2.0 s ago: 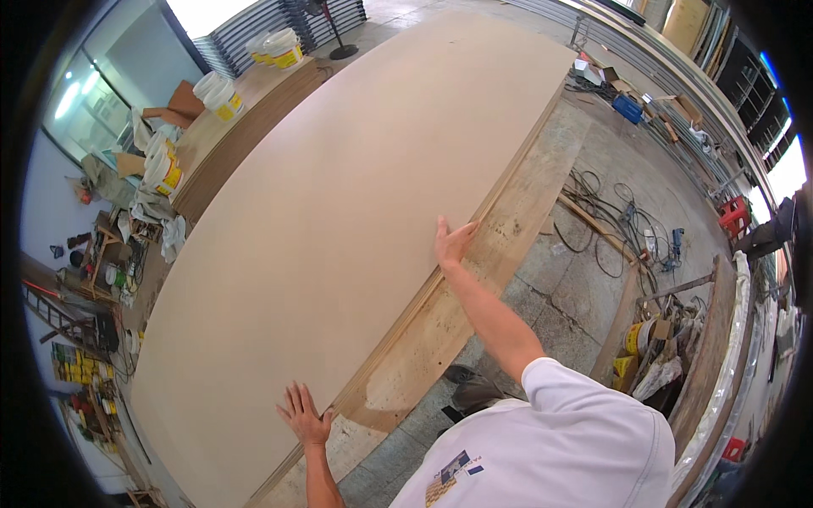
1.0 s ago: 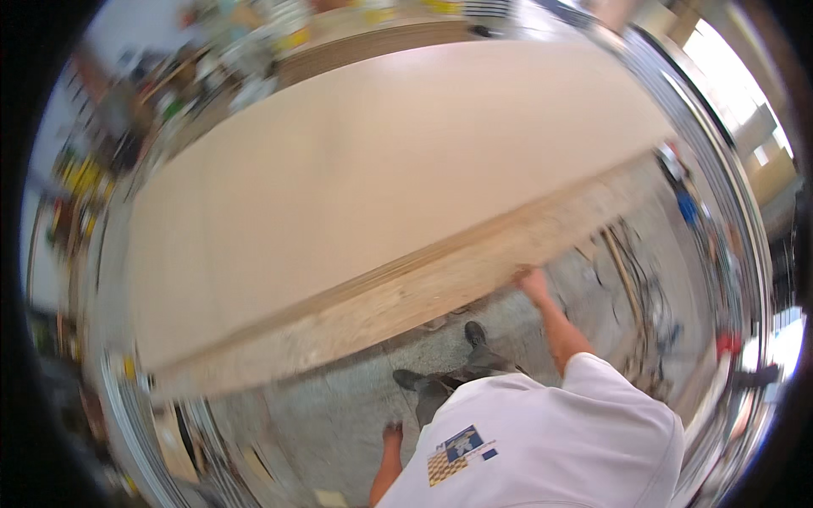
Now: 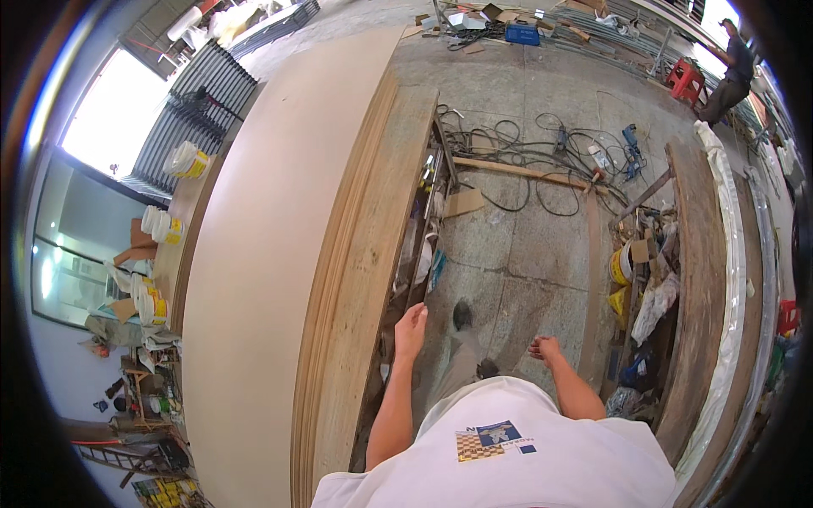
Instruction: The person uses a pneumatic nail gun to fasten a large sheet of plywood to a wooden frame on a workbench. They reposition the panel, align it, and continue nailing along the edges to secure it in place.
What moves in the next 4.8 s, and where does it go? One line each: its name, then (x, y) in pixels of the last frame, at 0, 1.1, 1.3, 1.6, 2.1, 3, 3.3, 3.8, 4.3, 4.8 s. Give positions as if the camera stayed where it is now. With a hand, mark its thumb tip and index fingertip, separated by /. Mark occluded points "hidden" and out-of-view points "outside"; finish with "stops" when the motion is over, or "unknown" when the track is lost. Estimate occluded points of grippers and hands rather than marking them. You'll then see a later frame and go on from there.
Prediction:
large plywood sheet: (267, 235) (267, 235) (267, 235) (267, 235) (318, 140) (308, 144) (307, 140) (309, 156) (311, 154) (302, 148)
left hand: (424, 310)/(421, 304) (378, 104)/(382, 114) (381, 103)/(385, 117) (385, 91)/(394, 112) (391, 102)/(391, 111) (427, 94)/(432, 101) (417, 91)/(422, 93) (392, 91)/(397, 90) (396, 91)/(402, 94) (415, 93)/(426, 97)
right hand: (535, 338)/(533, 339) (582, 135)/(582, 138) (557, 90)/(558, 95) (517, 47)/(518, 50) (431, 23)/(433, 23) (252, 128)/(258, 130) (253, 127)/(255, 130) (245, 129)/(245, 129) (248, 128)/(248, 130) (260, 131)/(261, 132)

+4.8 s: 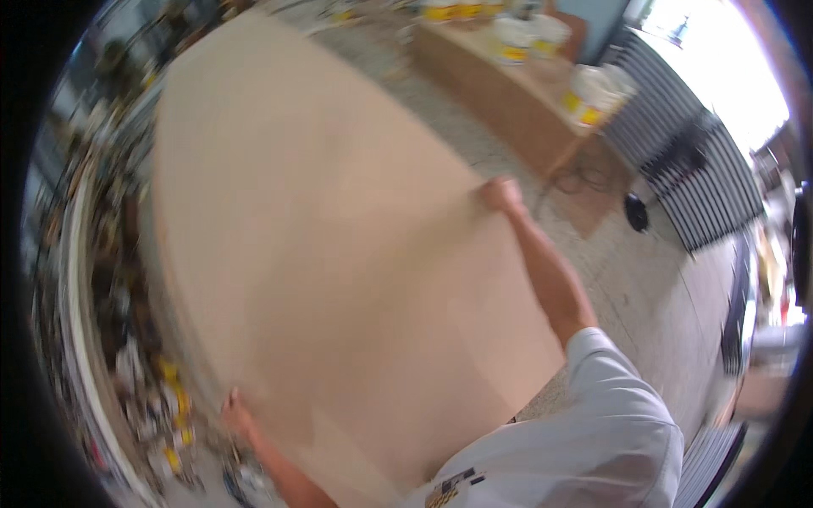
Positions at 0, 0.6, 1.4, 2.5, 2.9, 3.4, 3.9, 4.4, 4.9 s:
large plywood sheet: (318, 235) (334, 211) (328, 219) (317, 224) (334, 225) (230, 220) stops
left hand: (232, 388)/(233, 393) (231, 350)/(221, 354) (202, 361)/(203, 360) (206, 356)/(207, 353) (265, 341)/(243, 327) (414, 247)/(386, 231) (502, 236)/(476, 222) (496, 248)/(469, 235) (488, 228)/(460, 234)
right hand: (488, 192)/(490, 194) (475, 191)/(483, 196) (492, 181)/(497, 192) (464, 214)/(478, 196) (358, 430)/(345, 400) (609, 397)/(609, 385) (636, 366)/(632, 362) (639, 328)/(633, 332) (606, 235)/(603, 240)

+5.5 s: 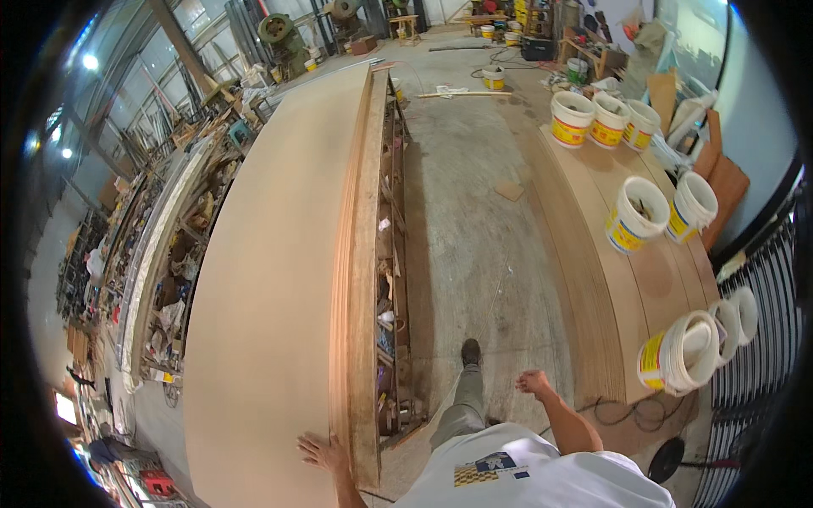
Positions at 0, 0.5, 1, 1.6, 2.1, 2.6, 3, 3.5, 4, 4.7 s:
left hand: (332, 434)/(302, 435) (352, 262)/(326, 260) (353, 165)/(335, 164) (368, 100)/(361, 96) (367, 99)/(365, 99) (362, 102)/(358, 100) (370, 107)/(354, 108) (353, 101)/(345, 105) (357, 75)/(351, 79) (356, 72)/(351, 76)
right hand: (520, 376)/(518, 375) (545, 333)/(540, 335) (506, 240)/(506, 243) (439, 132)/(441, 137) (461, 123)/(460, 127) (452, 100)/(450, 103) (461, 105)/(461, 106) (445, 72)/(445, 74) (420, 80)/(422, 81) (409, 92)/(412, 97)

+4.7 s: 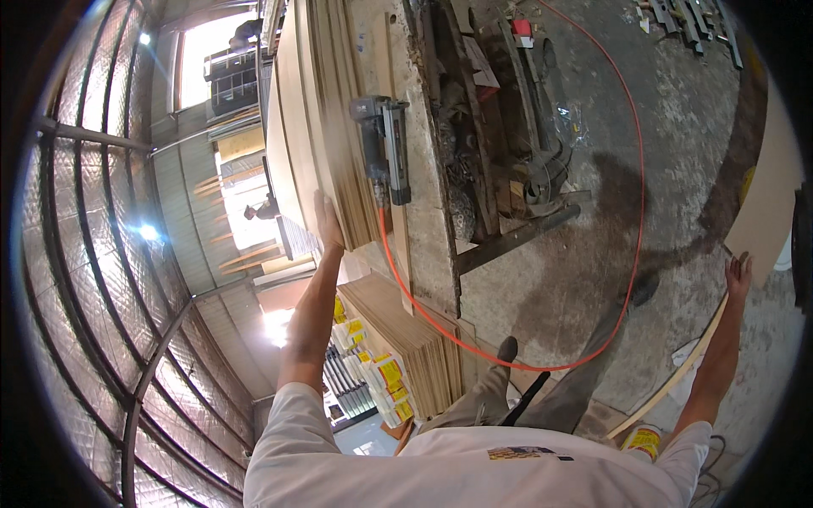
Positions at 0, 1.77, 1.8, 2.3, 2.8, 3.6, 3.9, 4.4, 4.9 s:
narrow plywood strip: (774, 184) (214, 303) (214, 303) (218, 247) (213, 207) (216, 202) (215, 213) (220, 219) (223, 224)
left hand: (329, 196)/(320, 188) (425, 338)/(427, 336) (425, 341)/(428, 340) (332, 260)/(321, 246) (329, 236)/(321, 207) (316, 203)/(309, 181) (311, 180)/(302, 157) (311, 172)/(302, 152) (310, 172)/(301, 152)
right hand: (751, 257)/(742, 255) (332, 266)/(337, 260) (344, 273)/(350, 269) (325, 211)/(320, 192) (316, 138)/(312, 116) (313, 140)/(310, 121) (317, 190)/(310, 168) (326, 232)/(315, 216) (327, 231)/(316, 216)

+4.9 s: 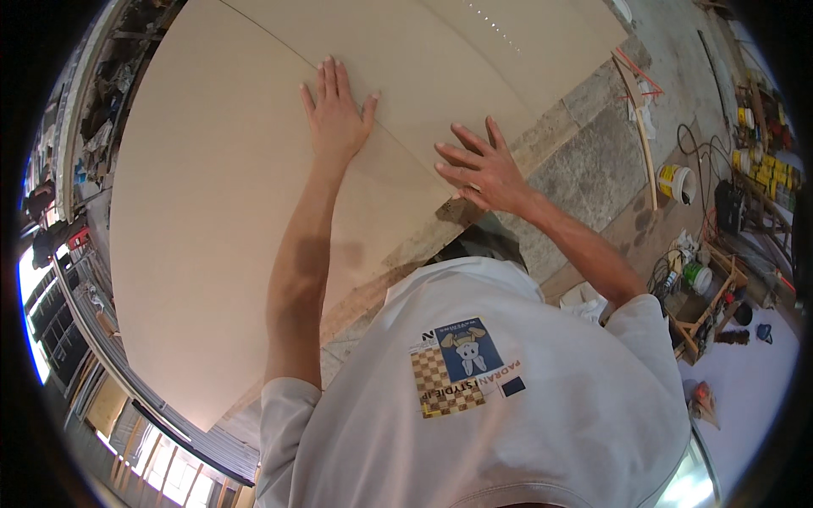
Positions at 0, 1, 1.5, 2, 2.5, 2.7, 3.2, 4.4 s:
narrow plywood strip: (409, 79) outside outside (279, 2) (369, 64) (371, 68) hidden outside
left hand: (374, 92)/(337, 61) outside outside outside (294, 7)/(253, 6) (315, 15)/(270, 10) (304, 24)/(273, 14) outside
right hand: (462, 194)/(440, 169) (480, 217)/(461, 186) outside outside outside outside (358, 116)/(342, 79) (370, 179)/(362, 127)

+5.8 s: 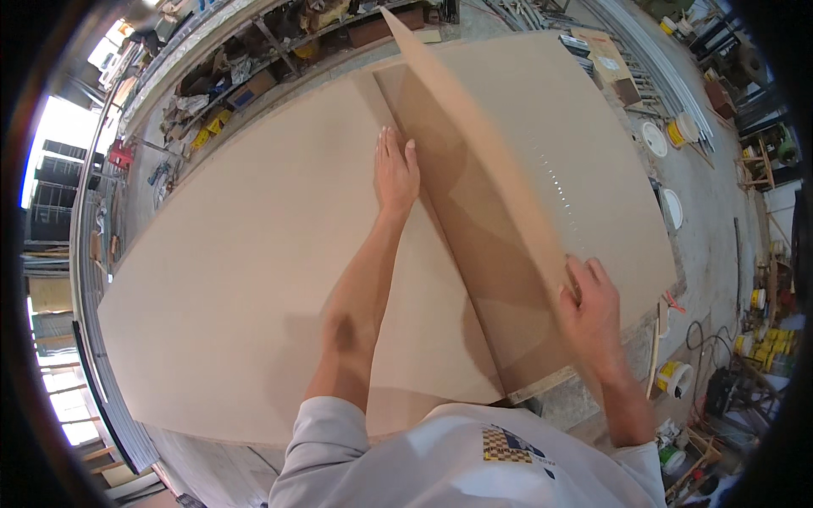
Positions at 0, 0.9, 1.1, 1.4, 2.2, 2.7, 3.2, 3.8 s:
narrow plywood strip: (495, 165) (493, 178) (497, 183) (511, 189) (471, 161) (473, 161) (470, 172) (494, 175)
left hand: (413, 145)/(390, 130) (482, 162)/(445, 133) (493, 162)/(462, 132) (506, 169)/(486, 137) (399, 85)/(375, 66) (394, 83)/(380, 70) (377, 73)/(371, 67) (499, 174)/(461, 132)
right hand: (555, 291)/(562, 260) (529, 217)/(559, 193) (530, 212)/(560, 194) (538, 213)/(568, 198) (521, 234)/(551, 210) (522, 238)/(552, 213) (520, 238)/(551, 215) (565, 259)/(577, 250)

